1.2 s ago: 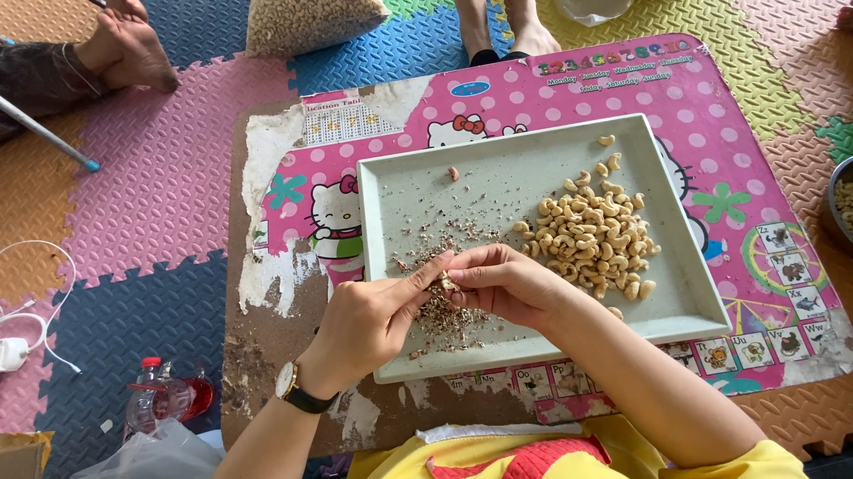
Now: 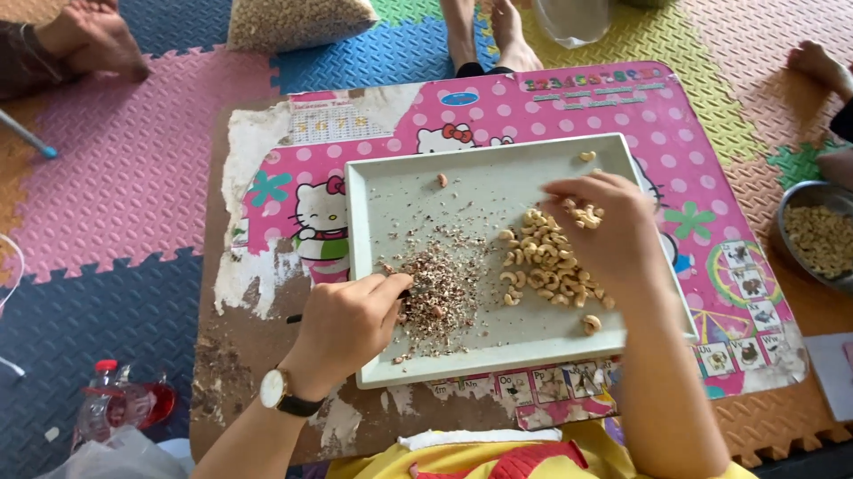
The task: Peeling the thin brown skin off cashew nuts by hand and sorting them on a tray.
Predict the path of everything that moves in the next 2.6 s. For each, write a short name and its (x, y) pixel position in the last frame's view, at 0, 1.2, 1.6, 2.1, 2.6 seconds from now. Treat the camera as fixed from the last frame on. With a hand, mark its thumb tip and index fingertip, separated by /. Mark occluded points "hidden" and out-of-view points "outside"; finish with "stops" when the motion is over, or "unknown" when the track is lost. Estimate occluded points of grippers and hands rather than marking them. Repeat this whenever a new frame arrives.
small dark-handled peeling knife: (400, 294) (375, 297) (378, 304) (395, 296) (368, 280)
left hand: (397, 296)/(413, 281) (405, 281)/(414, 261) (413, 285)/(414, 272) (415, 287)/(413, 290) (409, 270)/(405, 276)
right hand: (547, 208)/(545, 193) (432, 266)/(425, 259) (418, 285)/(421, 273) (418, 291)/(423, 287) (419, 277)/(414, 264)

